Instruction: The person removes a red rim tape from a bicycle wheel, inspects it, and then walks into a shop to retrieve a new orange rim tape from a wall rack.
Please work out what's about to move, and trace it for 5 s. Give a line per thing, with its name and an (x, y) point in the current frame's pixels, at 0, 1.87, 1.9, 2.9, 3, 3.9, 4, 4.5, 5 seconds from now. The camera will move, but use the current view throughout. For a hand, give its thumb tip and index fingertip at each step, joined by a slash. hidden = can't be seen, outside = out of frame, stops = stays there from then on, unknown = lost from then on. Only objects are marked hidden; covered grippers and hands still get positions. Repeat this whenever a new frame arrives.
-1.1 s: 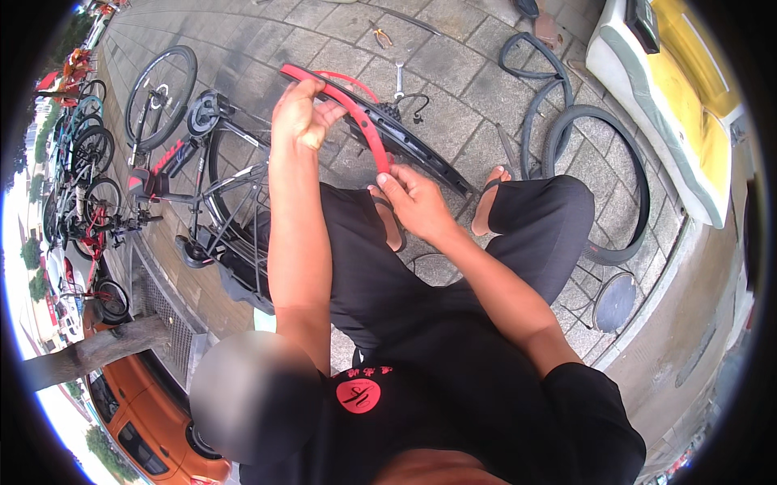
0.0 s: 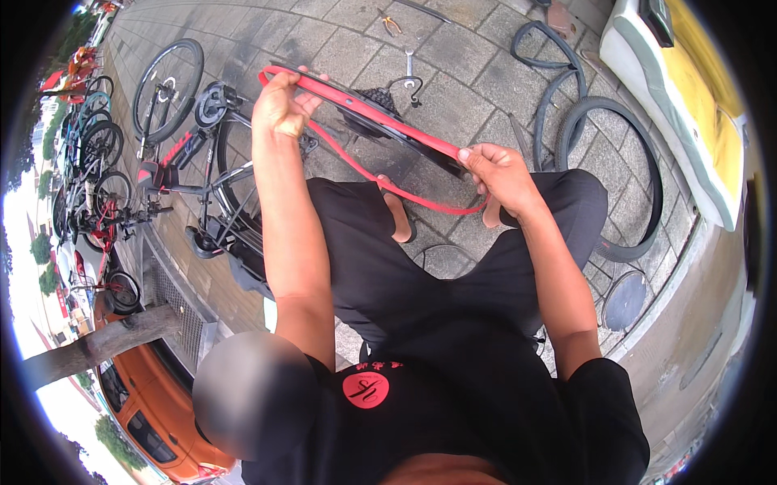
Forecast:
red rim tape: (370, 113) (366, 123) (369, 123) (344, 129) (353, 124) (376, 95) stops
black bicycle wheel without tire: (370, 121) (361, 117) (363, 117) (365, 121) (364, 119) (366, 106) stops
left hand: (296, 74)/(295, 73) (278, 79)/(279, 75) (277, 80)/(278, 76) (276, 76)/(274, 74) (278, 72)/(277, 69) (294, 52)/(300, 52) (295, 52)/(301, 51) (293, 55)/(298, 54) (294, 54)/(293, 53)
right hand: (461, 154)/(462, 166) (457, 172)/(443, 164) (458, 172)/(443, 165) (409, 179)/(406, 174) (412, 167)/(407, 165) (441, 147)/(437, 144) (442, 148)/(438, 145) (443, 151)/(442, 145) (446, 151)/(446, 144)

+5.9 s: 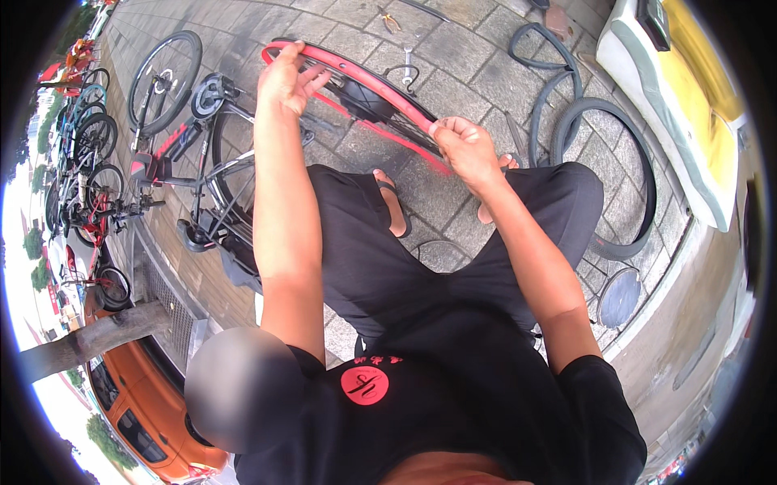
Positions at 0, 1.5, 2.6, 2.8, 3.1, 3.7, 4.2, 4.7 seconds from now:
red rim tape: (367, 80) (386, 101) (370, 116) (367, 117) (355, 120) (340, 141) (335, 140) (339, 147)
black bicycle wheel without tire: (362, 99) (345, 90) (348, 87) (353, 86) (360, 88) stops
left hand: (300, 43)/(301, 48) (377, 45)/(363, 51) (362, 45)/(350, 54) (358, 46)/(348, 55) (348, 48)/(339, 58) (314, 56)/(325, 71) (310, 62)/(321, 77) (307, 63)/(322, 66)
right hand: (432, 127)/(431, 136) (407, 117)/(409, 116) (446, 124)/(442, 84) (448, 129)/(443, 88) (447, 133)/(442, 94) (400, 128)/(388, 78) (380, 135)/(366, 87) (401, 158)/(392, 111)

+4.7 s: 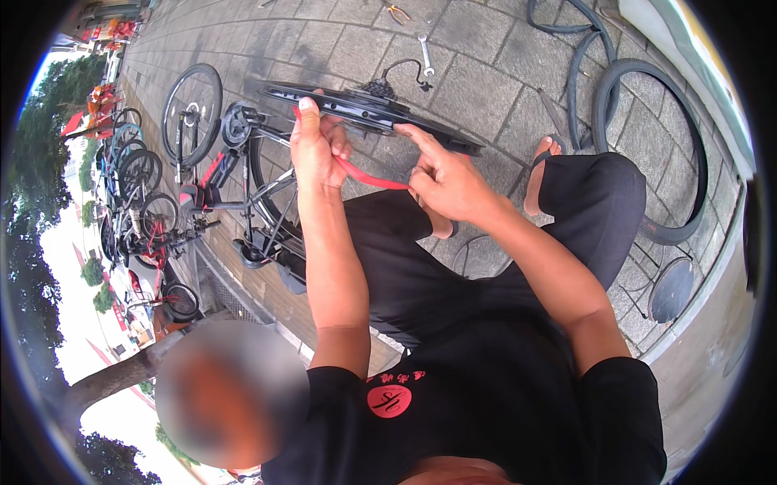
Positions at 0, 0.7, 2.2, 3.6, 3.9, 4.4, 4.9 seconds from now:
red rim tape: (357, 175) (363, 174) (363, 202) (364, 160) (363, 155) stops
black bicycle wheel without tire: (370, 114) (375, 113) (374, 118) (316, 141) (327, 146) stops
left hand: (302, 100)/(322, 95) (296, 100)/(318, 93) (285, 115)/(306, 105) (337, 78)/(346, 99) (332, 76)/(345, 90) (331, 76)/(341, 97) (326, 77)/(334, 90)
right hand: (420, 178)/(403, 129) (448, 178)/(431, 141) (455, 192)/(450, 177) (430, 172)/(428, 114) (469, 181)/(479, 133) (425, 149)/(405, 102) (458, 162)/(441, 124)

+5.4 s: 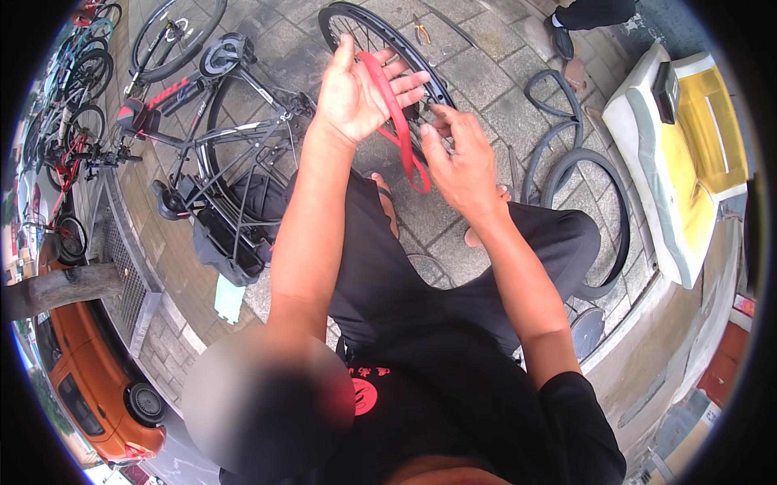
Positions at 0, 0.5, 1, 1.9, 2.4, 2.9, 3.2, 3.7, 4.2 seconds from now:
red rim tape: (396, 112) (401, 94) (410, 110) (412, 105) (417, 108) stops
left hand: (342, 34)/(400, 51) (356, 45)/(394, 52) (362, 51)/(386, 52) (351, 50)/(387, 55) (360, 53)/(384, 54) stops
right hand: (427, 133)/(437, 110) (430, 129)/(423, 127) (457, 161)/(447, 147) (464, 154)/(456, 146) (471, 150)/(465, 149) (467, 152)/(462, 143) (459, 147)/(454, 144) (460, 142)/(455, 142) (460, 149)/(456, 142)

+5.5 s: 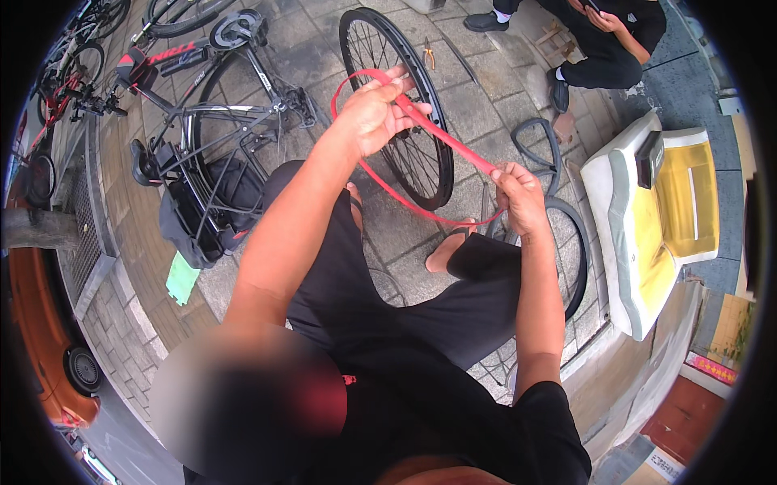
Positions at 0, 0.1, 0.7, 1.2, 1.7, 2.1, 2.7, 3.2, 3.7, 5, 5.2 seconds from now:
red rim tape: (443, 136) (447, 139) (466, 131) (485, 124) (486, 122) (491, 125) (491, 126) (488, 127) stops
left hand: (402, 81)/(403, 72) (397, 78)/(403, 72) (380, 65)/(403, 74) (381, 65)/(403, 73) (380, 66)/(403, 72) (372, 64)/(395, 72) (369, 65)/(388, 74) (364, 65)/(382, 73) (366, 65)/(381, 71) (359, 64)/(378, 71) (368, 65)/(388, 72)
right hand: (495, 173)/(496, 177) (500, 175)/(500, 178) (544, 174)/(547, 183) (587, 176)/(580, 179) (584, 171)/(578, 181) (581, 173)/(577, 180) (571, 175)/(570, 182) (569, 180)/(565, 181) (566, 181)/(562, 177) (557, 179)/(557, 180) (561, 183)/(560, 185)

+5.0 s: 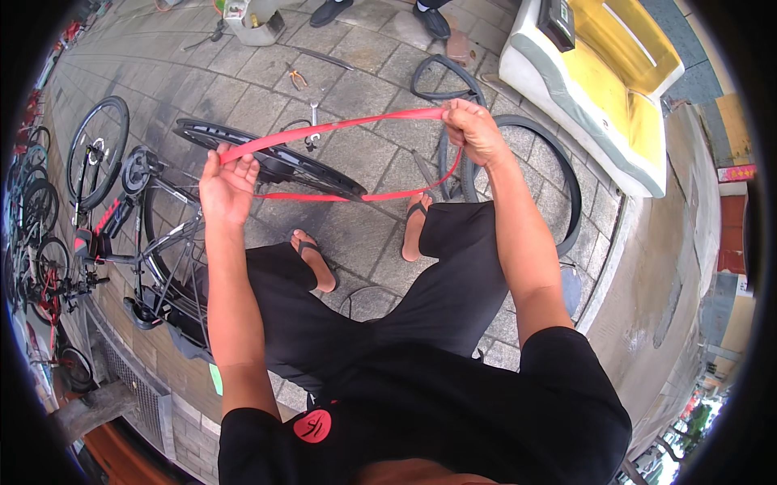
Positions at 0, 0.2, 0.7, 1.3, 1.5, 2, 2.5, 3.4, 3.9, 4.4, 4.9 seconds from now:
red rim tape: (334, 126) (334, 127) (332, 126) (332, 126) (330, 127) (332, 130) (336, 151) (334, 164) stops
left hand: (208, 153)/(226, 146) (214, 149)/(233, 141) (212, 148)/(230, 142) (216, 147)/(233, 140) (216, 147)/(235, 140) (218, 145)/(238, 137) (214, 143)/(242, 133) (216, 146)/(239, 133) (216, 148)/(235, 138) stops
right hand: (444, 114)/(445, 115) (450, 115)/(452, 117) (452, 113)/(448, 115) (453, 112)/(450, 114) (454, 112)/(453, 113) (457, 111)/(453, 113) (446, 126)/(445, 130) (442, 124)/(440, 126) (438, 125)/(443, 129) (438, 126)/(436, 129) (437, 127)/(436, 129)

